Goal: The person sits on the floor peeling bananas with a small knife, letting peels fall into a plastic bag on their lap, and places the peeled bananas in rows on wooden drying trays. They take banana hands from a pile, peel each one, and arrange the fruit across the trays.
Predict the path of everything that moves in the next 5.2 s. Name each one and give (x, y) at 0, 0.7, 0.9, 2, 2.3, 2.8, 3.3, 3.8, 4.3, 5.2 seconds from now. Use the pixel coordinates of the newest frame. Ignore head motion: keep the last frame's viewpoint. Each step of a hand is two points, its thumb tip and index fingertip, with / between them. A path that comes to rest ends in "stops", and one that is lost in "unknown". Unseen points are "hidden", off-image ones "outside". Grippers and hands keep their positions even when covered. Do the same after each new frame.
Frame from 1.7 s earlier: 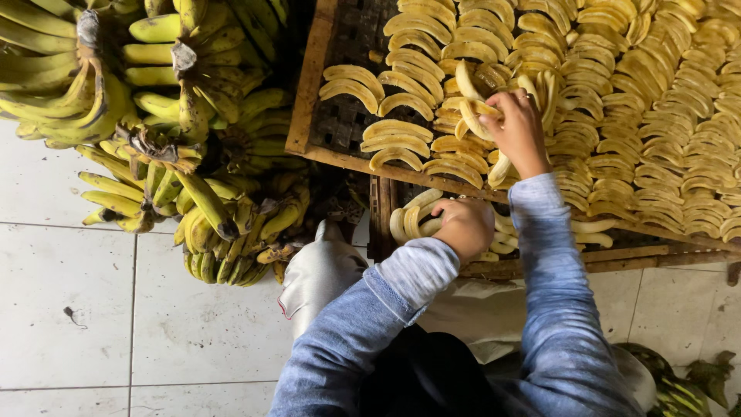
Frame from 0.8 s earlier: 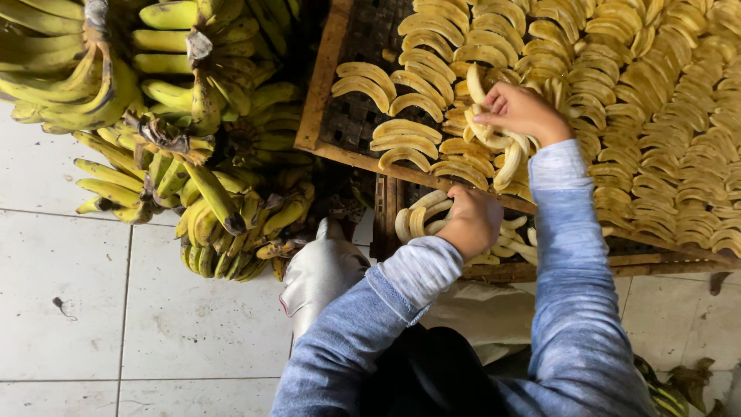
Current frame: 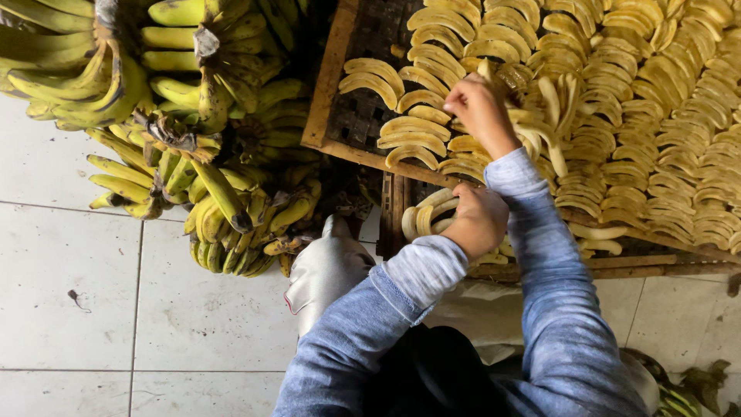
long banana slice: hidden hidden (554, 102) (360, 94) (360, 100) (358, 108) (373, 102) stops
long banana slice: hidden hidden hidden hidden hidden hidden hidden (509, 112) (512, 124) (396, 40)
left hand: (495, 223)/(490, 208) (486, 240)/(479, 227) (490, 238)/(481, 226) (500, 237)/(492, 227) (498, 246)/(488, 234) (498, 243)/(495, 231) (504, 233)/(495, 221) (500, 229)/(489, 223) (493, 235)/(484, 227) (510, 233)/(491, 217)
right hand: (448, 105)/(455, 101) (516, 125)/(520, 103) (540, 108)/(546, 91) (354, 103)/(349, 90) (362, 113)/(362, 85) (377, 105)/(370, 95) (435, 61)/(444, 56) (506, 118)/(517, 102) (509, 139)/(521, 126) (401, 39)/(404, 46)

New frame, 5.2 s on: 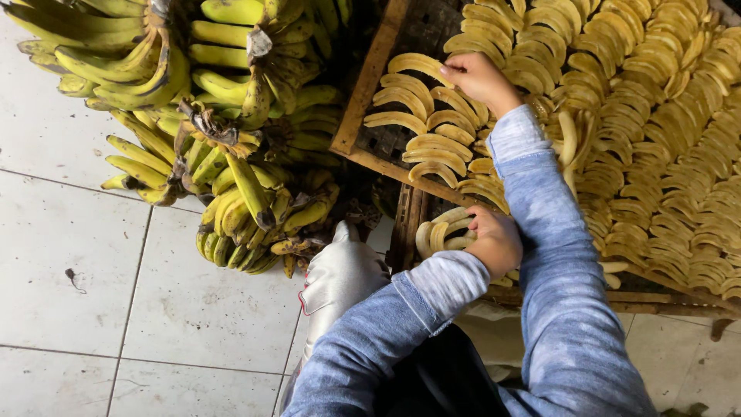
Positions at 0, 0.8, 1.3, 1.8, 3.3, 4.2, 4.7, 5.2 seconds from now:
white plastic bag: (492, 336) (492, 336) (492, 336) (492, 336) (492, 336) (494, 345) (520, 358) (503, 342)
left hand: (509, 255)/(492, 239) (493, 249)/(487, 234) (496, 244)/(491, 228) (492, 238)/(485, 224) (488, 178)/(488, 176) (478, 304)/(478, 299) (515, 329)/(515, 324) outside
right hand: (429, 65)/(430, 71) (425, 76)/(422, 55) (426, 71)/(432, 51) (432, 54)/(438, 32) (605, 272)/(605, 266) (518, 361)/(510, 349) (467, 334)/(462, 323) (471, 296)/(473, 286)

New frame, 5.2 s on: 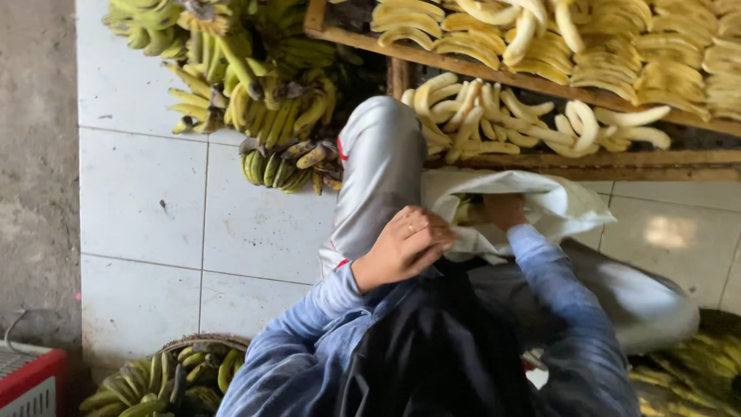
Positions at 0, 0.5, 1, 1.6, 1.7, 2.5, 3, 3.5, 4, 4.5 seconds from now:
small knife with teal handle: hidden hidden hidden hidden hidden (510, 241) (580, 273) (532, 220) (445, 223) (574, 227)
hand of green-yellow bananas: hidden hidden hidden hidden hidden (245, 25) (555, 269) (523, 272) (513, 225) (493, 219)
single banana: hidden hidden hidden hidden hidden hidden hidden hidden (498, 208) (525, 218)
left hand: (446, 245)/(449, 234) (301, 176)/(293, 170) (352, 162)/(350, 149) (400, 100)/(386, 89) (395, 98)/(382, 87) (266, 96)/(244, 56) (472, 208)/(475, 207) (477, 225)/(479, 214) (475, 204)/(466, 185) (461, 204)/(457, 170)
right hand: (482, 187)/(486, 178) (480, 212)/(488, 194) (476, 217)/(477, 206) (476, 216)/(477, 207) (474, 210)/(475, 201) (525, 255)/(525, 252) (547, 276)/(581, 233) (505, 220)/(530, 204) (463, 227)/(465, 216) (541, 215)/(551, 224)

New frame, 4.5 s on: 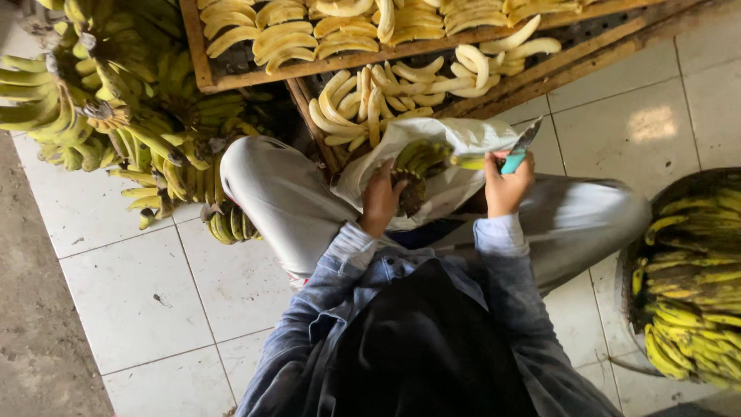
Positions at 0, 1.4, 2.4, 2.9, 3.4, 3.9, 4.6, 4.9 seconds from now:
small knife with teal handle: (520, 147) (449, 169) (444, 196) (459, 158) (465, 178) (450, 161) (454, 147) (467, 148)
hand of green-yellow bananas: (417, 171) (451, 161) stops
single banana: (472, 162) (413, 153) (417, 151) (415, 169) (416, 163) (422, 149) stops
left hand: (411, 178)/(392, 150) (427, 181)/(438, 158) (396, 146)/(393, 129) (417, 164)/(428, 129) (416, 157)/(421, 147) (420, 153)/(422, 137) (433, 153)/(417, 134) (422, 151)/(418, 128)
right hand: (486, 152)/(498, 155) (455, 187)/(461, 165) (453, 204)/(450, 169) (474, 163)/(467, 144) (446, 179)/(452, 154) (438, 160)/(442, 150) (433, 154)/(436, 147) (445, 147)/(442, 150)

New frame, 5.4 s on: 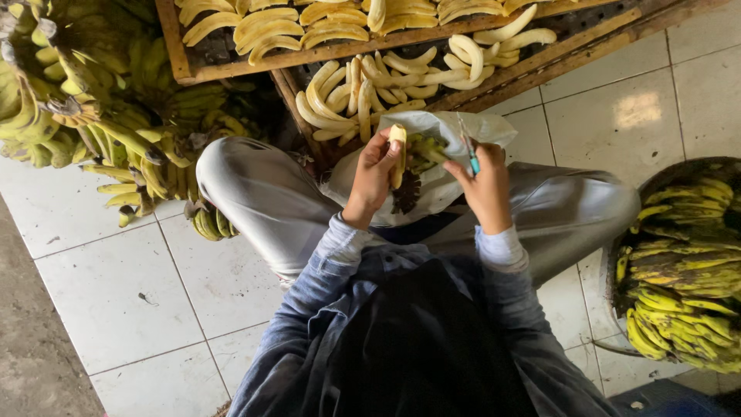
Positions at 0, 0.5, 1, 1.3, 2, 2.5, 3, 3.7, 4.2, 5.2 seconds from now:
small knife with teal handle: (469, 148) (473, 153) (422, 182) (398, 192) hidden hidden (238, 71) (192, 21) (215, 18) (217, 30)
single banana: (397, 153) (404, 150) (372, 145) (367, 144) (363, 153) (352, 134) (267, 105) (181, 120) (188, 119) (194, 62)
long banana slice: hidden hidden hidden hidden hidden hidden hidden (195, 46) (207, 41) (208, 37)
left hand: (397, 142)/(403, 132) (400, 145)/(396, 122) (340, 116)/(356, 101) (332, 117)/(345, 106) (330, 123)/(344, 112) (333, 108)/(345, 92) (242, 44)/(274, 35) (136, 111)/(137, 87) (143, 98)/(147, 86) (151, 28)/(151, 25)
right hand: (448, 157)/(461, 141) (448, 151)/(451, 149) (424, 187)/(423, 157) (410, 200)/(400, 165) (384, 175)/(369, 145) (347, 119)/(317, 92) (256, 95)/(210, 59) (192, 43)/(192, 37) (211, 44)/(211, 21) (204, 56)/(212, 52)

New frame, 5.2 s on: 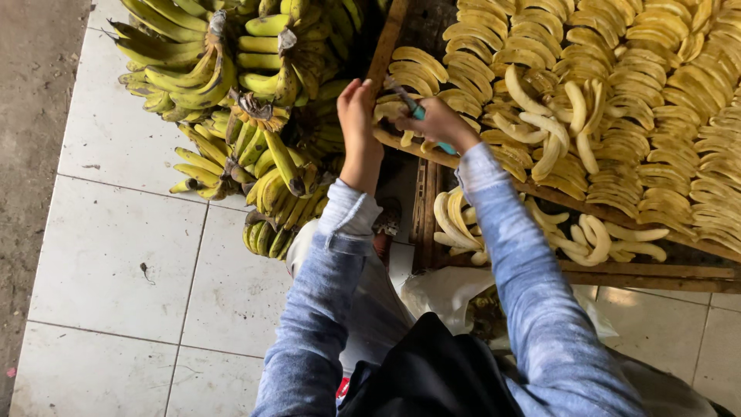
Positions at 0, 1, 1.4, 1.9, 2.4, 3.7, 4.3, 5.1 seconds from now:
small knife with teal handle: (416, 110) (413, 108) (418, 117) (567, 222) (554, 319) (591, 361) (581, 347) (570, 344)
hand of green-yellow bananas: (486, 313) (486, 313) (486, 313) (486, 313) (516, 308) (566, 381) stops
single banana: (375, 119) (394, 119) (399, 115) stops
single banana: hidden hidden hidden hidden hidden (580, 338) (564, 336) (550, 319)
left hand: (363, 79)/(359, 71) (372, 117)/(373, 114) (377, 110)/(377, 114) (451, 166)/(449, 144) (507, 310)/(524, 289) (562, 345)/(592, 327) (559, 342)/(587, 332) (543, 318)/(545, 282)
right hand: (392, 124)/(396, 120) (400, 120)/(417, 124) (416, 114)/(421, 117) (548, 225)/(552, 226) (540, 322)/(546, 322) (592, 372)/(621, 354) (582, 361)/(599, 349) (549, 345)/(568, 337)

